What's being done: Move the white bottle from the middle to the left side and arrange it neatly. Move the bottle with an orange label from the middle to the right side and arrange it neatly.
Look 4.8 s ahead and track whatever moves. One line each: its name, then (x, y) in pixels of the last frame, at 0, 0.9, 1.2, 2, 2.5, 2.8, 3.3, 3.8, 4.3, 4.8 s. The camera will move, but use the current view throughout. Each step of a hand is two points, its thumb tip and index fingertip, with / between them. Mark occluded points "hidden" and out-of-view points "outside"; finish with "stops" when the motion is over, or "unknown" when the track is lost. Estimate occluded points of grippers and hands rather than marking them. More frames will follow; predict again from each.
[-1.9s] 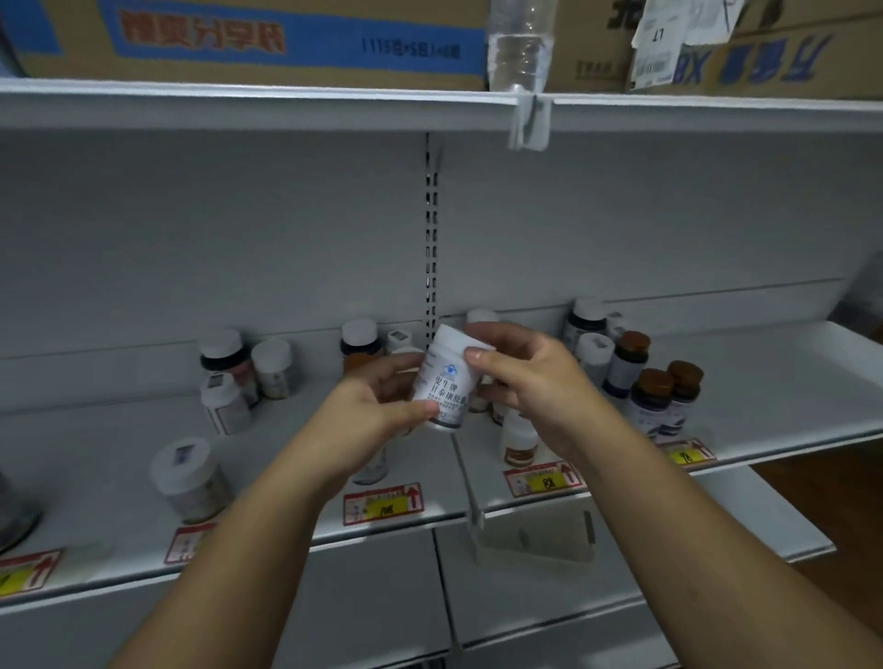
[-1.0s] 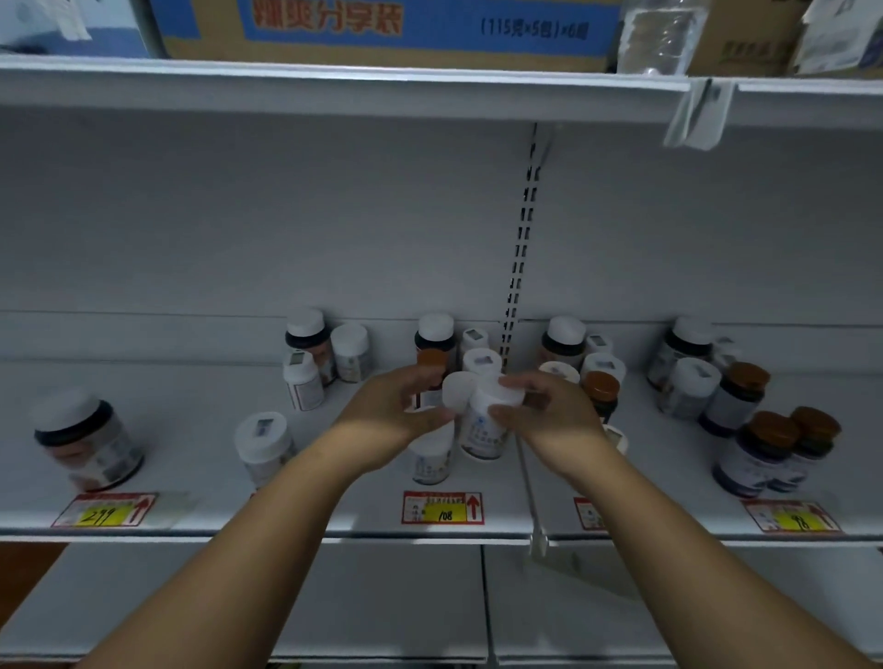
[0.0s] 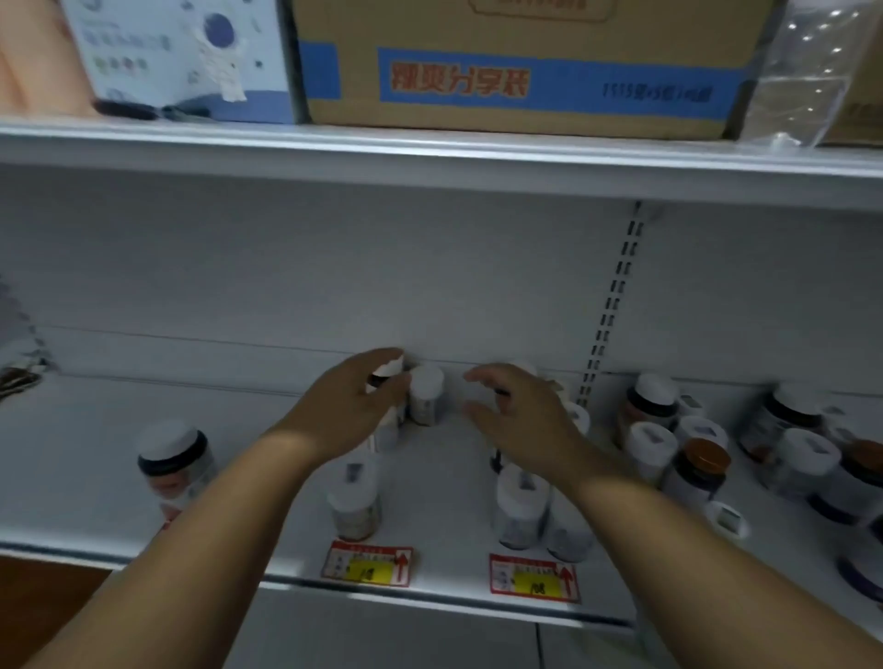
small white bottle with orange label: (385, 428) (408, 376) (483, 397) (735, 499) (842, 517) (760, 543) stops
white bottle with gold-trimmed label: (426, 395) (426, 395) (426, 395) (426, 395) (426, 395) (426, 395) (426, 395) (426, 395) (427, 397) (464, 387)
left hand: (405, 369)/(403, 343) (371, 383)/(372, 359) (482, 448)/(462, 402) (753, 557)/(725, 498) (800, 493)/(774, 461) (758, 489)/(722, 457) (693, 462)/(650, 408) (453, 398)/(443, 367) (390, 390)/(398, 372) (439, 374)/(447, 358)
right hand: (461, 400)/(459, 376) (422, 352)/(417, 340) (505, 373)/(494, 358) (770, 463)/(763, 456) (860, 492)/(851, 463) (766, 525)/(747, 499) (763, 438)/(750, 397) (473, 392)/(472, 371) (416, 390)/(430, 375) (482, 356)/(474, 349)

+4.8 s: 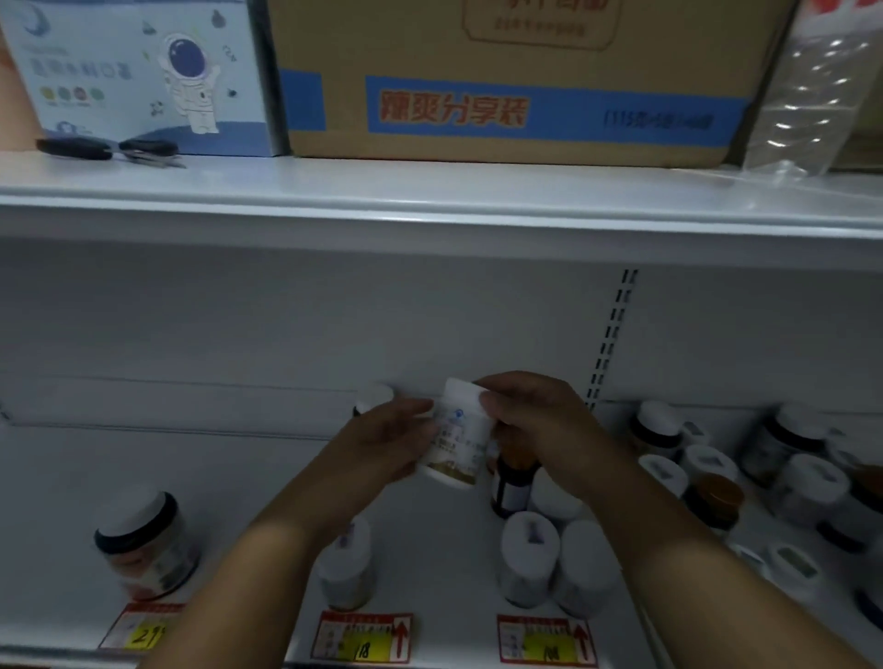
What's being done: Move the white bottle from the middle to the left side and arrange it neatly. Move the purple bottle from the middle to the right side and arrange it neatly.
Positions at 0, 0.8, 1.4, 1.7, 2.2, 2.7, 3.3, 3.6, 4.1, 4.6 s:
white bottle with gold-trimmed label: (459, 433) (501, 487) (401, 559) stops
dark bottle with white cap and pink label: (373, 404) (373, 404) (373, 404) (373, 404) (380, 429) (305, 451) (229, 519) (220, 536) (206, 521) (206, 521)
white bottle with gold-trimmed label: (556, 495) (556, 495) (556, 495) (556, 495) (556, 495) (556, 495) (556, 495) (556, 495) (556, 495) (558, 474)
left hand: (434, 429)/(440, 404) (482, 453)/(486, 427) (355, 463)/(356, 439) (333, 440)/(335, 409) (318, 457)/(323, 426) (311, 515)/(292, 430) (150, 440)/(147, 391) (179, 459)/(182, 414) (430, 443)/(441, 404) (533, 456)/(540, 427)
right hand: (477, 400)/(469, 393) (511, 460)/(521, 431) (388, 567)/(398, 521) (393, 439)/(405, 426) (366, 417)/(381, 382) (318, 399)/(315, 402) (183, 504)/(210, 474) (164, 526)/(218, 455) (482, 436)/(486, 437) (546, 477)/(553, 448)

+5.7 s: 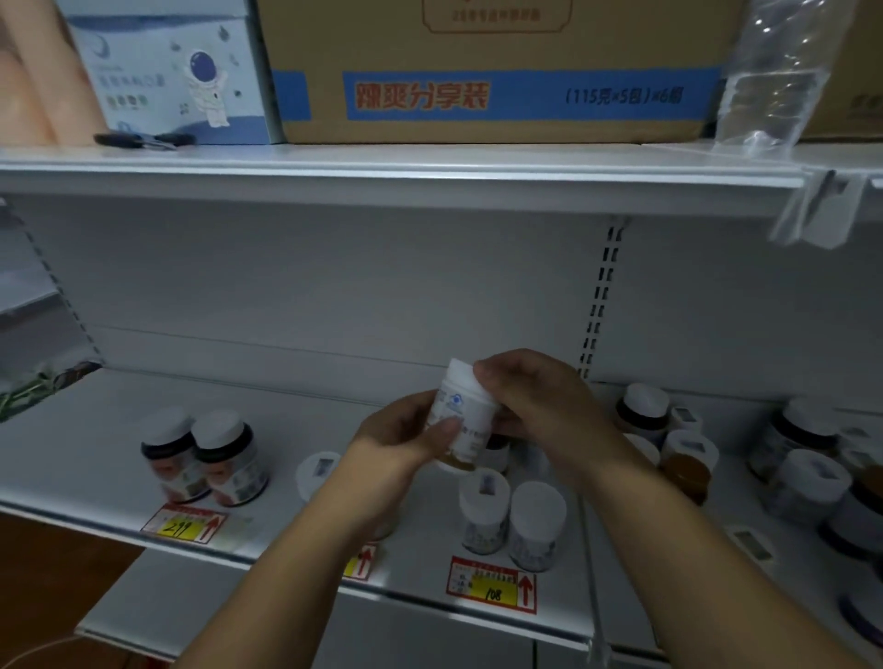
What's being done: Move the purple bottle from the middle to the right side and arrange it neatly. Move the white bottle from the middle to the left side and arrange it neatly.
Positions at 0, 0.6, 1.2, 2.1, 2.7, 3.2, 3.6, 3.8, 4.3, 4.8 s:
white bottle with gold-trimmed label: (462, 415) (364, 388) (357, 441) stops
purple bottle with copper cap: (494, 452) (494, 452) (494, 452) (483, 397) (653, 484) outside outside outside outside (872, 501)
left hand: (455, 420)/(461, 393) (325, 370)/(332, 346) (313, 387)/(324, 365) (428, 401)/(433, 366) (648, 571)/(628, 478) outside outside outside outside outside/(862, 475)
right hand: (475, 366)/(472, 375) (362, 371)/(381, 346) (328, 432)/(354, 415) (495, 381)/(505, 375) (681, 436)/(681, 412) outside outside outside outside outside

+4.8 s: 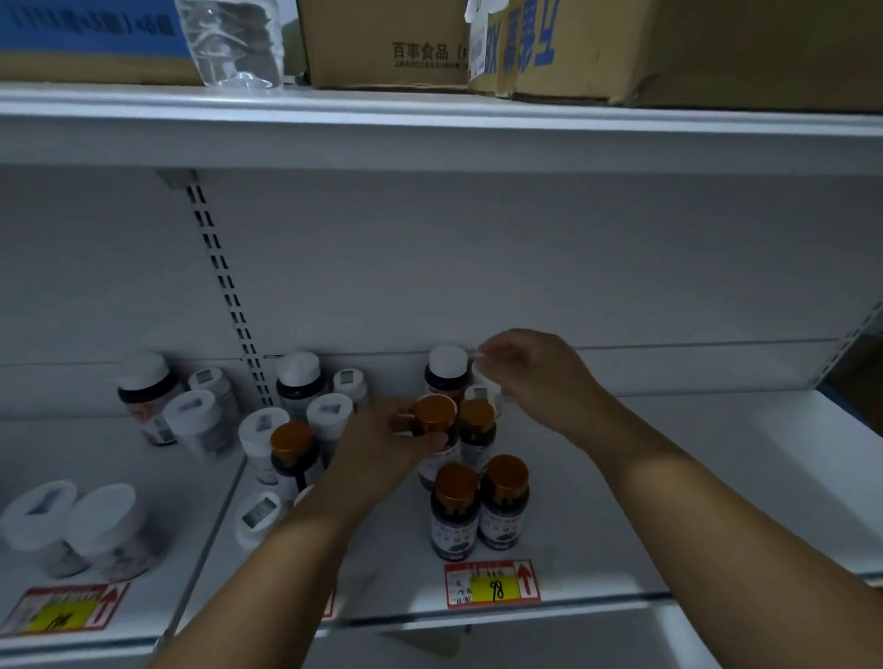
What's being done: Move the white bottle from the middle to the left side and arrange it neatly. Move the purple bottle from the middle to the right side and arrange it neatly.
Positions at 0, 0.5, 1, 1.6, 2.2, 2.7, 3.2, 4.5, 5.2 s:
purple bottle with copper cap: (435, 435) (444, 454) stops
purple bottle with copper cap: (476, 432) (476, 432) (478, 423) (545, 401) (531, 401) (494, 442) stops
white bottle with blue logo: (434, 422) (434, 422) (434, 422) (434, 422) (434, 422) (434, 422) (432, 427) (330, 429) (24, 408)
left hand: (442, 433)/(434, 413) (449, 470)/(451, 445) (415, 415)/(425, 406) (552, 445)/(533, 384) (434, 369)/(445, 363) (411, 381)/(413, 368) (377, 374)/(388, 364) (301, 472)/(317, 426) outside/(5, 396)
right hand: (474, 357)/(473, 349) (493, 417)/(476, 387) (471, 428)/(471, 406) (564, 329)/(550, 337) (526, 373)/(526, 360) (477, 448)/(484, 440) (411, 405)/(430, 398) (345, 380)/(341, 378) (32, 371)/(44, 353)

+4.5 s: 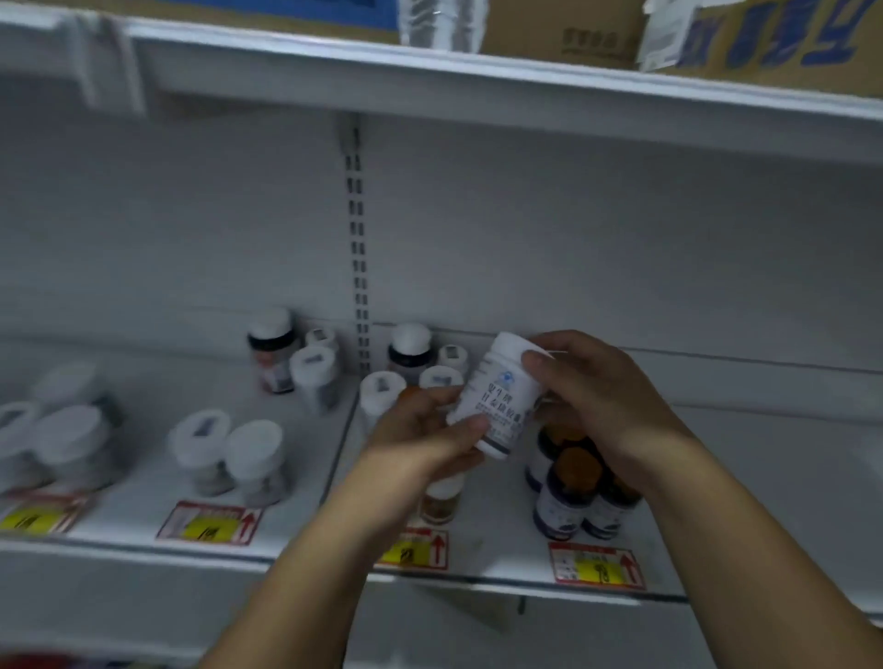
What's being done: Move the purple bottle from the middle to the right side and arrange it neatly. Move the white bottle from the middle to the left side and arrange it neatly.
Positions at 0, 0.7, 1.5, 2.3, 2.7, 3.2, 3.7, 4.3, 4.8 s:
white bottle with blue logo: (499, 395) (233, 334) (244, 394) stops
purple bottle with copper cap: (416, 413) (416, 413) (416, 413) (415, 404) (367, 370) (309, 385) (387, 405) (646, 351) (567, 379)
left hand: (488, 429)/(475, 390) (210, 351)/(223, 323) (190, 323)/(191, 311) (286, 342)/(301, 332) (369, 419)/(361, 360) (283, 411)/(311, 378) (346, 424)/(386, 409) (615, 363)/(627, 333) (544, 357)/(554, 342)
right hand: (525, 350)/(521, 348) (258, 304)/(267, 289) (229, 391)/(246, 381) (420, 372)/(440, 385) (383, 302)/(395, 314) (332, 325)/(337, 306) (423, 350)/(413, 328) (684, 307)/(665, 286) (559, 355)/(557, 341)

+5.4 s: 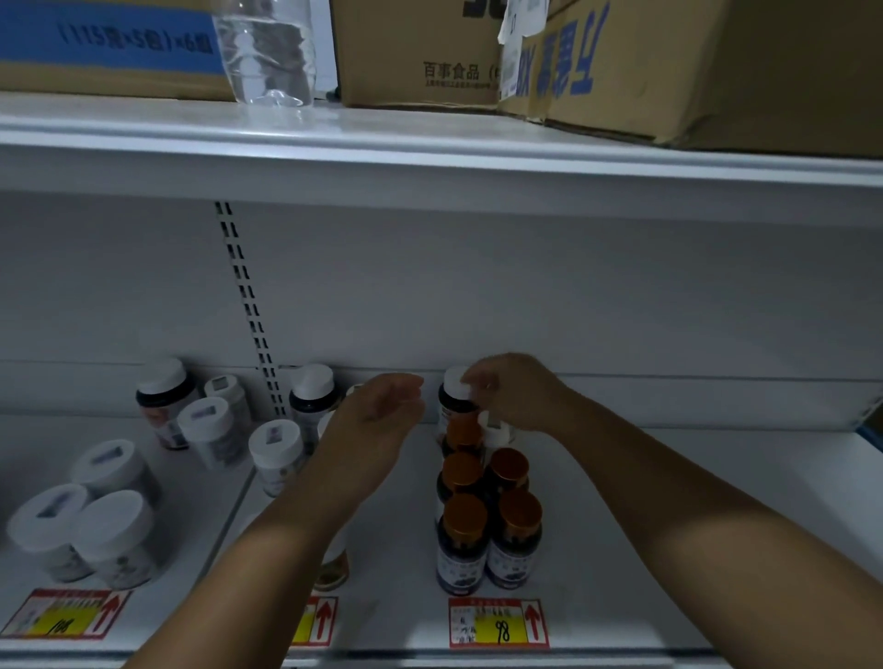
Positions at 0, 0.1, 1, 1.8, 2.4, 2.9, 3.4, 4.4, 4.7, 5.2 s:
small white bottle with orange label: (495, 432) (495, 432) (531, 378) (353, 421) (282, 428) (292, 493) stops
white bottle with gold-trimmed label: (277, 455) (277, 455) (277, 455) (277, 455) (277, 455) (277, 455) (274, 458) (232, 482) (166, 496) outside
left hand: (416, 394)/(425, 377) (412, 392)/(422, 376) (465, 421)/(478, 406) (331, 441)/(324, 417) (246, 430)/(263, 406) (214, 441)/(227, 426) (202, 431)/(212, 420) (217, 563)/(196, 476) (131, 595)/(115, 500) outside
right hand: (471, 397)/(461, 394) (504, 391)/(480, 370) (559, 354)/(547, 322) (373, 376)/(354, 372) (282, 392)/(286, 374) (277, 499)/(288, 478) (255, 433)/(273, 403) (234, 437)/(217, 433) (178, 446)/(147, 459) outside

